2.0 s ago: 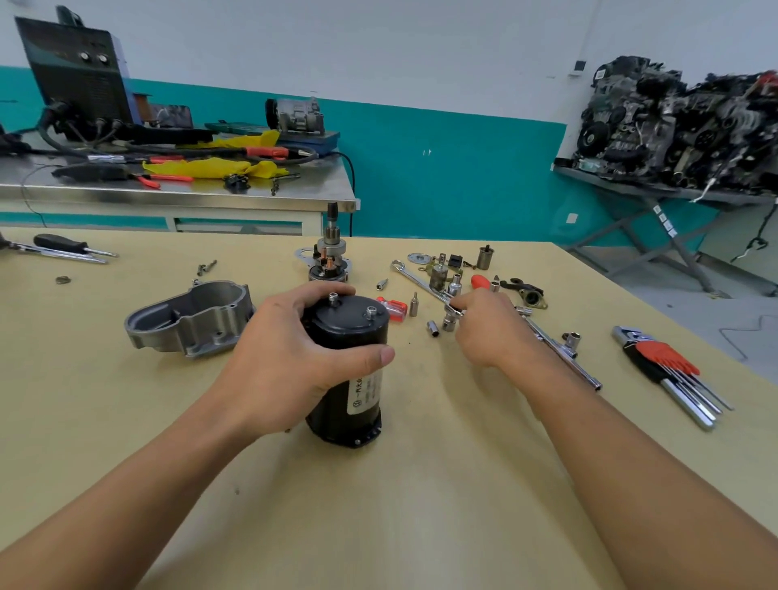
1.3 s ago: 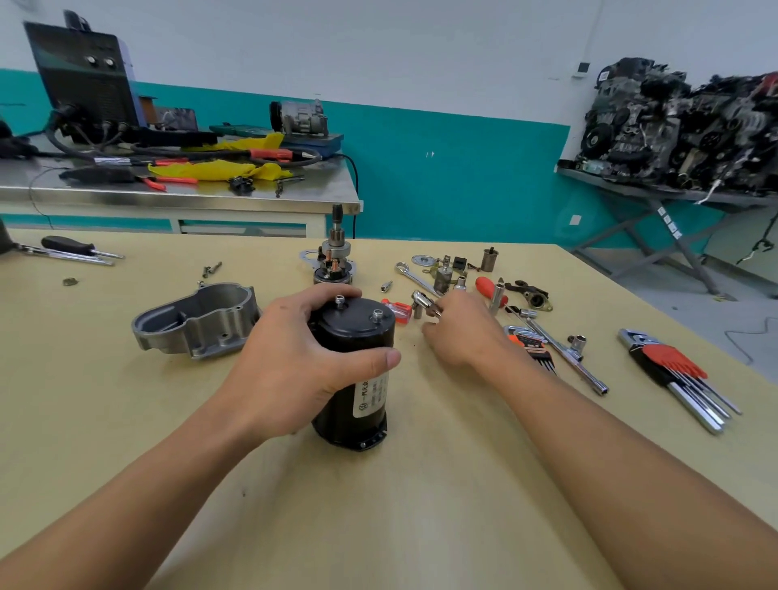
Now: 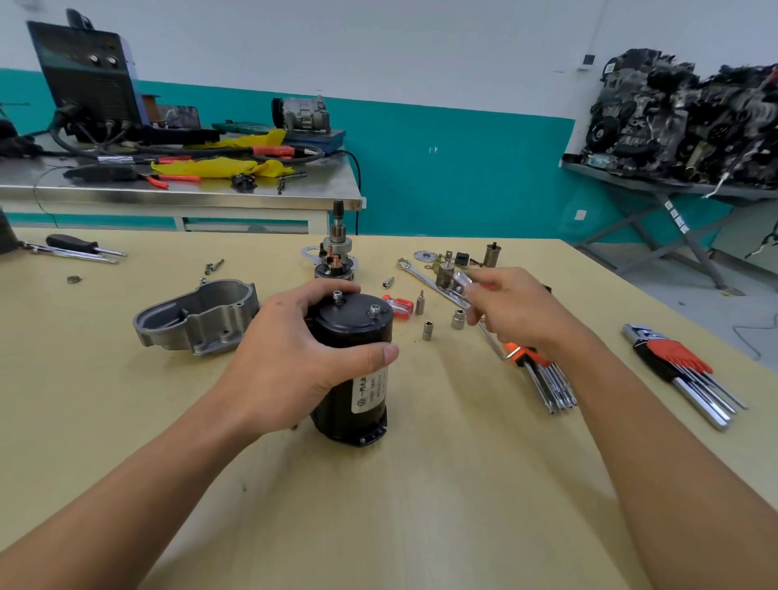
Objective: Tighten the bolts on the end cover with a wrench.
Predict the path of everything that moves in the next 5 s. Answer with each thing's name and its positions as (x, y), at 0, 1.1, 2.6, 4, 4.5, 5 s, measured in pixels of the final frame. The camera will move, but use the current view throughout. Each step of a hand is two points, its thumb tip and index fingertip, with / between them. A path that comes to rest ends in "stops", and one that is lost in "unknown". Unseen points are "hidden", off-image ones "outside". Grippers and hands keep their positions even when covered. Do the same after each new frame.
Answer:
ratchet wrench with red and black handle: (496, 313) (480, 323) (435, 258) (482, 328) (403, 266) (400, 270)
small chrome socket: (428, 331) (427, 332) (368, 291) (383, 309) (381, 312) (377, 307)
left hand: (393, 355)/(368, 282) (405, 366)/(376, 286) (402, 374)/(386, 280) (401, 362)/(407, 312) (400, 360)/(400, 314) (396, 356)/(402, 316)
right hand: (464, 281)/(451, 287) (441, 312)/(428, 297) (391, 266)/(353, 255) (393, 309)/(407, 301) (395, 305)/(365, 303) (398, 297)/(350, 304)

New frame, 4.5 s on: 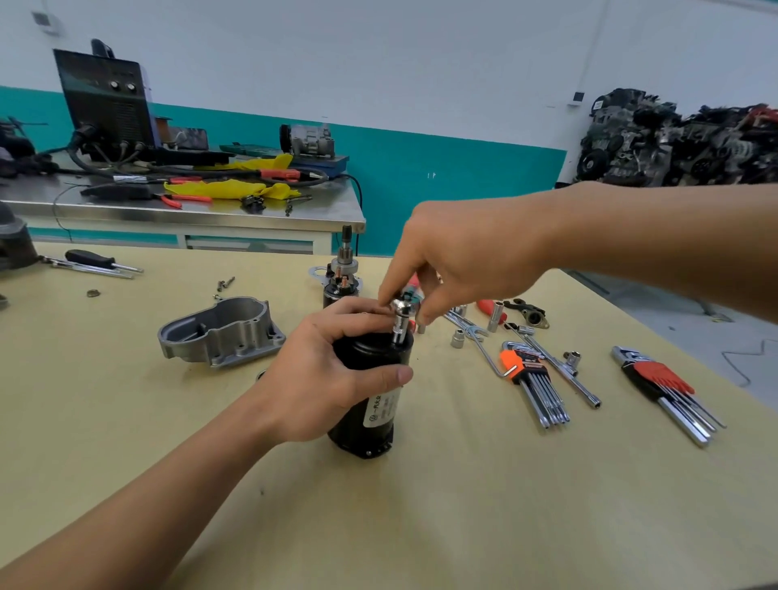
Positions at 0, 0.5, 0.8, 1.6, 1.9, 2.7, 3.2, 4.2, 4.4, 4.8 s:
ratchet wrench with red and black handle: (413, 290) (410, 292) (483, 347) (429, 295) (472, 325) (462, 329) (477, 328) (394, 289) (487, 343) (418, 297)
small chrome socket: (400, 330) (397, 326) (398, 330) (405, 333) (402, 330) (385, 318) (395, 323) (400, 333) stops
left hand: (410, 374)/(408, 332) (406, 370)/(411, 334) (411, 374)/(413, 334) (410, 374)/(415, 338) (413, 374)/(413, 336) (395, 352)/(400, 317) (402, 363)/(412, 325) (405, 375)/(415, 335) (417, 372)/(418, 332) (409, 374)/(416, 337)
right hand: (406, 324)/(378, 322) (408, 317)/(365, 322) (398, 329)/(446, 320) (411, 322)/(414, 324) (403, 334)/(431, 322) (378, 307)/(424, 305) (391, 316)/(434, 307) (401, 327)/(369, 321) (389, 317)/(444, 327) (401, 333)/(406, 327)

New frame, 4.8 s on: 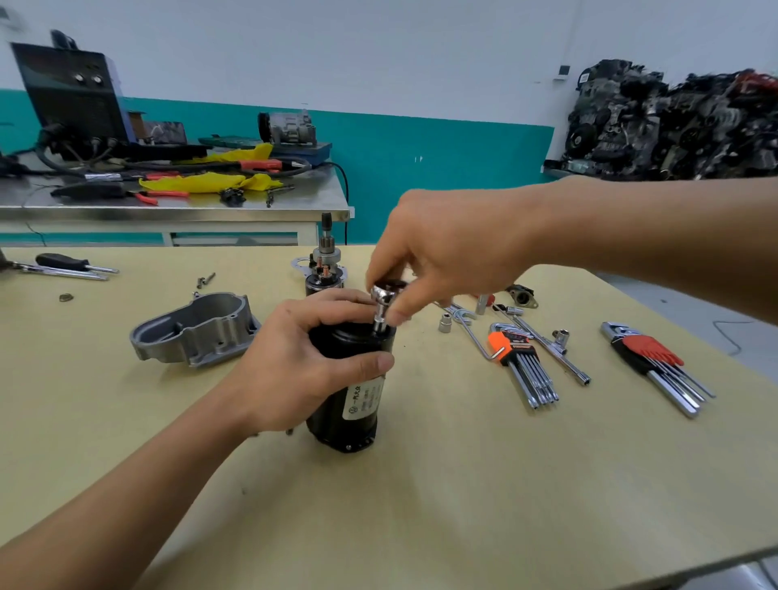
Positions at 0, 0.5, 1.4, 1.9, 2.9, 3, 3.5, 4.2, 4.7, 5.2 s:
black cylindrical motor housing with end cover: (348, 382) (349, 384) (349, 386) (353, 394) (357, 386) (358, 386) (352, 395) (355, 397) (354, 396) (347, 395)
ratchet wrench with red and black handle: (394, 282) (387, 278) (402, 289) (382, 283) (393, 281) (433, 312) (419, 297) (421, 305) (453, 320) (427, 292)
small chrome socket: (381, 320) (386, 325) (385, 328) (397, 350) (404, 346) (405, 344) (414, 364) (411, 365) (412, 364) (384, 320)
silver end cover bolt: hidden hidden hidden hidden (374, 319) (375, 318) (386, 331) (386, 332) (383, 329) (375, 331)
left hand: (388, 362)/(394, 323) (390, 373)/(399, 333) (385, 373)/(399, 335) (397, 397)/(408, 355) (397, 393)/(401, 320) (398, 393)/(400, 321) (406, 412)/(417, 328) (408, 411)/(417, 328) (407, 405)/(407, 327) (396, 408)/(382, 313)
right hand: (377, 321)/(384, 314) (390, 329)/(370, 322) (385, 318)/(386, 308) (403, 340)/(383, 320) (414, 340)/(392, 319) (408, 344)/(415, 328) (432, 357)/(412, 334) (425, 357)/(413, 326) (418, 364)/(416, 330) (390, 313)/(380, 281)

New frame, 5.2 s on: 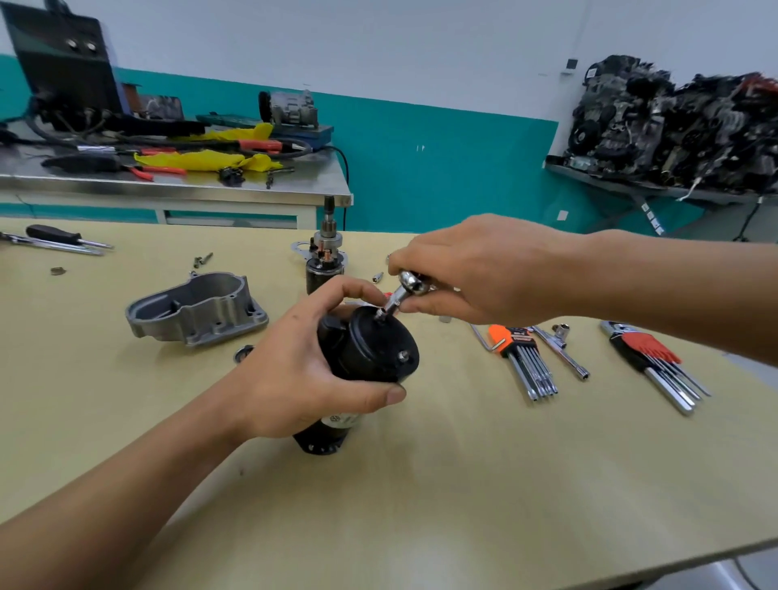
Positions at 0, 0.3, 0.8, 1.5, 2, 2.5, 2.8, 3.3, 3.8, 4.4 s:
ratchet wrench with red and black handle: (435, 279) (427, 273) (422, 276) (428, 275) (451, 294) (468, 341) (407, 251) (401, 251) (396, 252) (360, 242)
left hand: (402, 394)/(390, 298) (403, 389)/(392, 290) (403, 384)/(397, 288) (410, 384)/(403, 301) (408, 385)/(409, 300) (410, 386)/(409, 301) (409, 388)/(406, 297) (407, 385)/(403, 307) (410, 382)/(407, 311) (410, 382)/(396, 316)
right hand: (397, 298)/(387, 266) (383, 302)/(398, 284) (374, 302)/(393, 285) (400, 302)/(411, 293) (393, 300)/(418, 298) (387, 304)/(429, 317) (407, 293)/(381, 279) (404, 297)/(390, 289) (405, 286)/(393, 287) (393, 268)/(372, 284)

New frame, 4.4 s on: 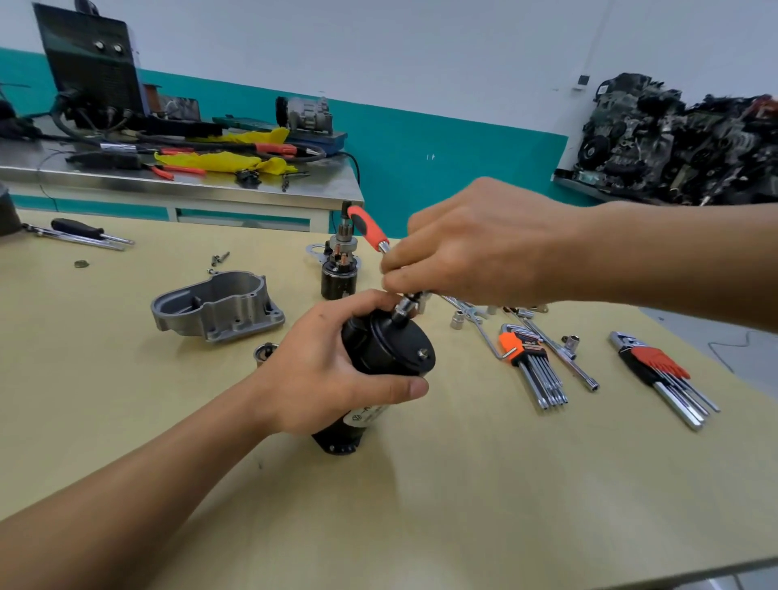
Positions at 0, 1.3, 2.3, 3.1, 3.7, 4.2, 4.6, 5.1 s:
ratchet wrench with red and black handle: (384, 247) (472, 339) (471, 288) (471, 378) (479, 362) (471, 339) (450, 296) (469, 295)
silver end cover bolt: (423, 354) (428, 354) (428, 354) (432, 356) (427, 354) (430, 354) (433, 356) (436, 363)
left hand: (431, 384)/(417, 320) (434, 385)/(432, 320) (433, 386)/(432, 316) (438, 389)/(433, 320) (434, 386)/(428, 315) (436, 386)/(427, 317) (436, 387)/(429, 320) (440, 394)/(433, 324)
right hand: (416, 274)/(393, 288) (409, 324)/(436, 324) (418, 311)/(422, 298) (399, 313)/(432, 333) (403, 296)/(435, 323) (411, 316)/(436, 322) (428, 319)/(430, 302) (428, 322)/(428, 312)

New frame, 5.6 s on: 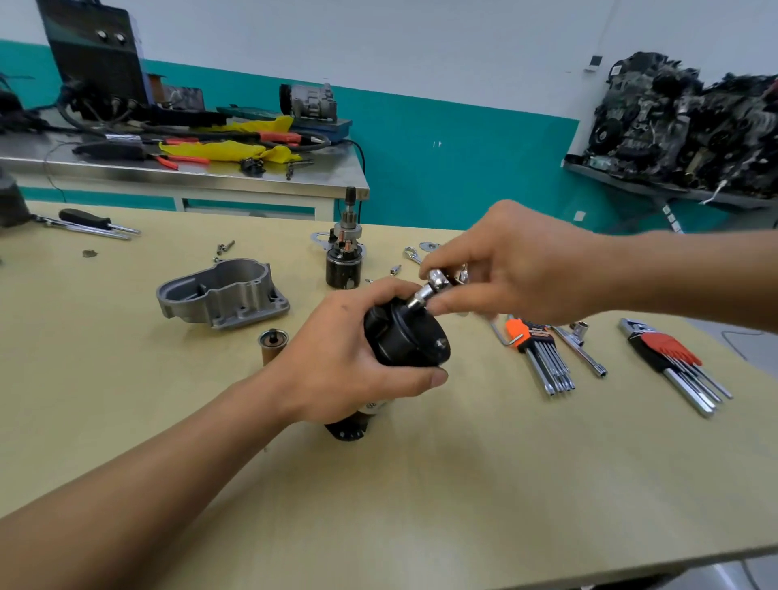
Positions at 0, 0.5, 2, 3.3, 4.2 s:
ratchet wrench with red and black handle: (472, 277) (472, 275) (451, 263) (494, 325) (444, 261)
small chrome socket: (419, 298) (417, 298) (435, 308) (432, 301) (434, 310)
silver end cover bolt: (440, 344) (436, 341) (450, 356) (451, 348) (445, 360)
left hand: (445, 376)/(439, 307) (442, 369)/(437, 303) (448, 390)/(456, 313) (450, 386)/(443, 307) (434, 392)/(444, 321)
right hand: (420, 304)/(442, 305) (430, 304)/(406, 282) (450, 303)/(439, 282) (435, 302)/(466, 317) (446, 311)/(437, 278)

